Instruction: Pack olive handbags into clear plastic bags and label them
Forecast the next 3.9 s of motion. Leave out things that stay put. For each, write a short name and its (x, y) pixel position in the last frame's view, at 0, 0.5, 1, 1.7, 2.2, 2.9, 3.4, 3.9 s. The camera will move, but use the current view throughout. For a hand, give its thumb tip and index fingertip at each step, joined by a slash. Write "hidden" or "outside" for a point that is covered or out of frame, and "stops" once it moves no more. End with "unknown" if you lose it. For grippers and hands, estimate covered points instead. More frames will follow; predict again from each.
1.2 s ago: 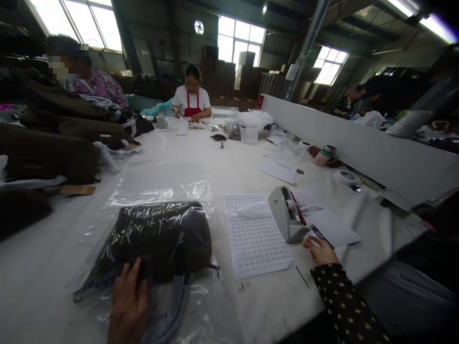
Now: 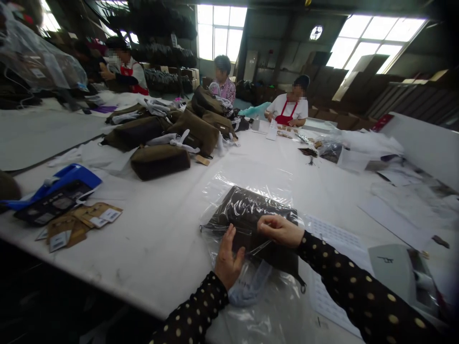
olive handbag wrapped in clear plastic: (255, 229) (255, 228) (256, 223) (256, 223) (256, 223) (260, 248) (259, 245) (256, 244)
left hand: (241, 248)/(235, 229) (240, 251)/(235, 229) (265, 269)/(258, 251) (297, 321)/(305, 326) outside/(282, 335) (206, 288)/(207, 294) (246, 281)/(249, 258) (244, 281)/(244, 256)
right hand: (261, 224)/(263, 230) (253, 218)/(259, 209) (276, 247)/(272, 230) (301, 327)/(298, 331) (341, 327)/(346, 309) (298, 298)/(310, 280) (294, 275)/(295, 274) unknown

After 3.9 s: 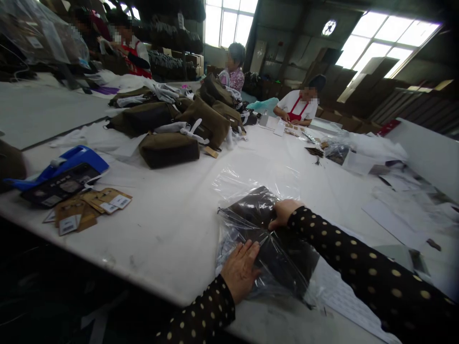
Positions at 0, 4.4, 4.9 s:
olive handbag with wrapped handles: (207, 122) (283, 332) outside

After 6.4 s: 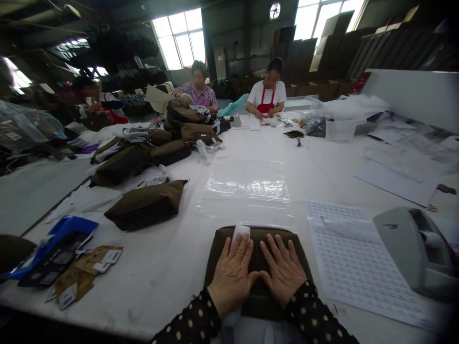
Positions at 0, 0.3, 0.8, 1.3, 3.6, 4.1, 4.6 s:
olive handbag with wrapped handles: (258, 269) (258, 272) (255, 250) (255, 250) hidden hidden (254, 313)
clear plastic bag: (245, 189) (245, 189) (246, 192) (246, 192) hidden hidden (271, 252)
left hand: (257, 273)/(254, 243) (252, 274)/(250, 243) (231, 211)/(228, 211) (221, 212)/(220, 215) unknown
right hand: (267, 266)/(263, 244) (262, 272)/(262, 243) (268, 224)/(266, 218) (279, 213)/(279, 217) unknown

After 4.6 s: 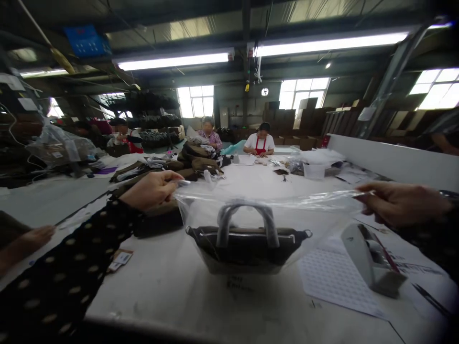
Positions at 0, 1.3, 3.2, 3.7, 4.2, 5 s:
olive handbag with wrapped handles: (247, 248) (245, 205) (248, 225) stops
clear plastic bag: (258, 229) (250, 187) (263, 234) stops
sheet of white labels: (334, 279) (334, 279) (315, 288) (318, 294) (315, 331) (308, 331)
left hand: (182, 192)/(184, 188) (202, 179)/(205, 188) (301, 238)/(294, 236) (306, 255)/(304, 257) (329, 242)/(321, 236) (349, 254)/(354, 252)

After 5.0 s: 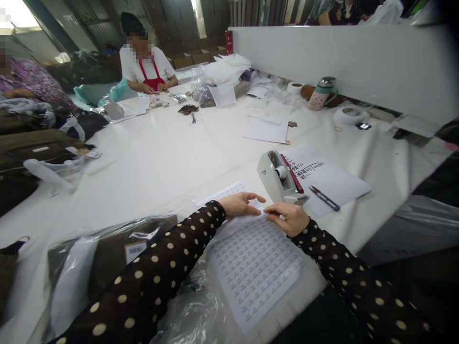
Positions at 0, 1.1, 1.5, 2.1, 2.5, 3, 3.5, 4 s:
sheet of white labels: (251, 258) (249, 254) (248, 253) (248, 252) (247, 253) (245, 253) (247, 251) (217, 250)
small white label sticker: hidden hidden hidden hidden (265, 217) (267, 218) (271, 227) (166, 274)
left hand: (261, 214)/(266, 204) (258, 211)/(264, 200) (259, 212)/(263, 201) (258, 211)/(263, 200) (264, 218)/(265, 206) (266, 218)/(267, 209) (259, 201)/(258, 190) outside
right hand: (268, 214)/(265, 214) (271, 216)/(263, 217) (269, 216)/(263, 219) (268, 218)/(265, 215) (265, 219)/(266, 220) (268, 220)/(270, 220) (273, 225)/(277, 228) (156, 281)/(181, 272)

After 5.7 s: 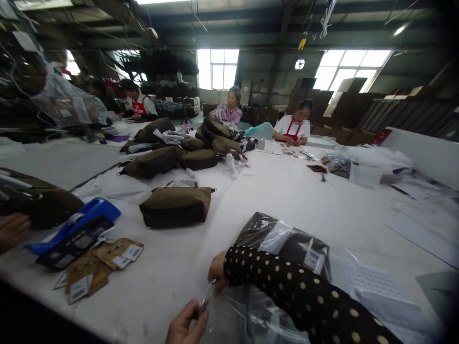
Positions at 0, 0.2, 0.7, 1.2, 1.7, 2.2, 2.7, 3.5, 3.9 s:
olive handbag with wrapped handles: (283, 253) (294, 262) (309, 280) (322, 279) (320, 213) (300, 247) (300, 264) (299, 253) (300, 253)
clear plastic bag: (269, 291) (284, 273) (317, 265) (329, 259) (330, 216) (299, 280) (310, 307) (305, 266) (306, 265)
left hand: (204, 307)/(205, 295) (178, 321)/(194, 277) (256, 259)/(246, 225) (266, 204)/(261, 203) (249, 197)/(249, 189) (242, 322)/(242, 329) (299, 264)/(299, 263) (305, 288)/(311, 269) (306, 287)/(312, 269)
right hand: (214, 297)/(213, 285) (230, 222)/(244, 225) (440, 235)/(411, 250) outside outside/(456, 230) outside/(332, 336) outside outside unknown

